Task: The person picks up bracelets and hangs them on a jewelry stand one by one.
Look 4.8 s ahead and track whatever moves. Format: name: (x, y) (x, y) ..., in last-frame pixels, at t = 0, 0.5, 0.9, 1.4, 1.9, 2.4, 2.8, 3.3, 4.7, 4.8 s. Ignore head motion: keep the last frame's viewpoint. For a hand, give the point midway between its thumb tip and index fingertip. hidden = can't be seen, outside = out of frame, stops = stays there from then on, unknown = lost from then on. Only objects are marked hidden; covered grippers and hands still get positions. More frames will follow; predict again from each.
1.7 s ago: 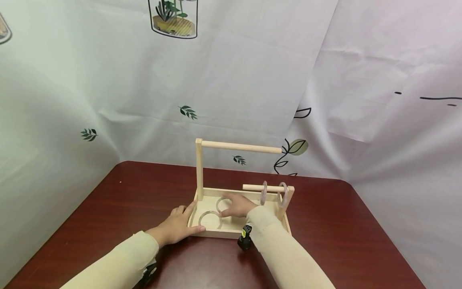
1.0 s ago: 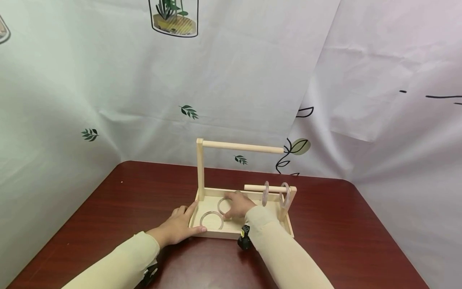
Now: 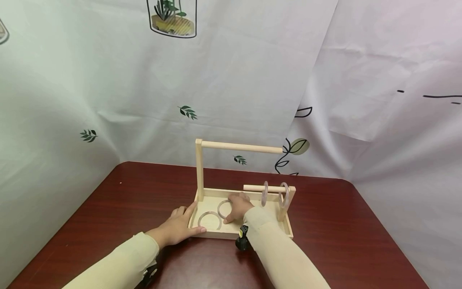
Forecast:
translucent pale pink bangle: (226, 210) (226, 209) (225, 207) (224, 206) (220, 206) (218, 204) (216, 199) (217, 193) (256, 167) (259, 166)
right hand: (222, 212) (222, 212) (221, 212) (219, 211) (216, 211) (213, 206) (211, 202) (210, 195) (251, 168) (254, 167)

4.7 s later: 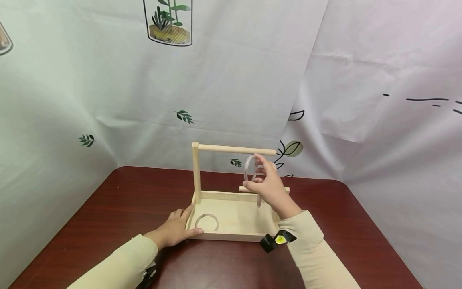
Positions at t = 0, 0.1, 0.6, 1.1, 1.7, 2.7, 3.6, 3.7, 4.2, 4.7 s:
translucent pale pink bangle: (251, 169) (254, 167) (266, 164) (277, 161) (275, 158) (261, 156) (244, 155) (242, 155) (231, 154) (221, 154)
right hand: (246, 169) (249, 168) (262, 164) (273, 160) (271, 157) (256, 158) (238, 156) (236, 156) (224, 156) (216, 156)

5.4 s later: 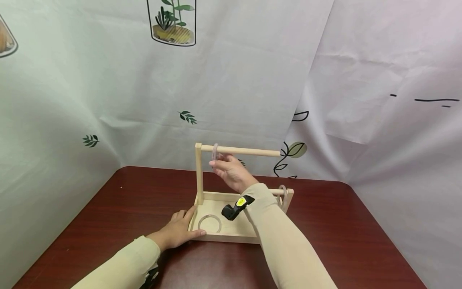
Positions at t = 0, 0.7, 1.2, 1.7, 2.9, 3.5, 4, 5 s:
right hand: (208, 157) (206, 156) (206, 156) (207, 156) (212, 165) (211, 176) (208, 187) (204, 212)

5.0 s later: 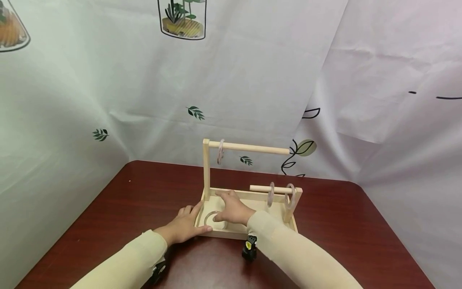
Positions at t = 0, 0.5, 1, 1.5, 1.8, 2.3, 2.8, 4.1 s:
right hand: (210, 209) (212, 217) (211, 219) (212, 220) (211, 219) (212, 223) (214, 224) (216, 219)

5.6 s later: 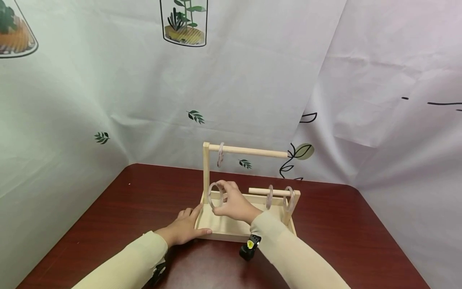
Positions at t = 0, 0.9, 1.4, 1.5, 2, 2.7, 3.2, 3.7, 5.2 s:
translucent pale pink bangle: (216, 195) (238, 178) (252, 174) (255, 173) (269, 170) (287, 163) (288, 160) (285, 158) (271, 158)
right hand: (210, 199) (233, 179) (249, 174) (252, 174) (265, 171) (285, 164) (287, 159) (284, 156) (267, 160)

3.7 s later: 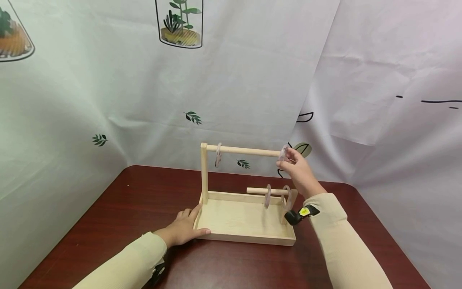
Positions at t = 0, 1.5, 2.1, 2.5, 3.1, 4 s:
translucent pale pink bangle: (282, 157) (268, 158) (259, 157) (252, 157) (245, 158) (245, 158)
right hand: (281, 156) (264, 160) (253, 160) (246, 160) (240, 160) (240, 158)

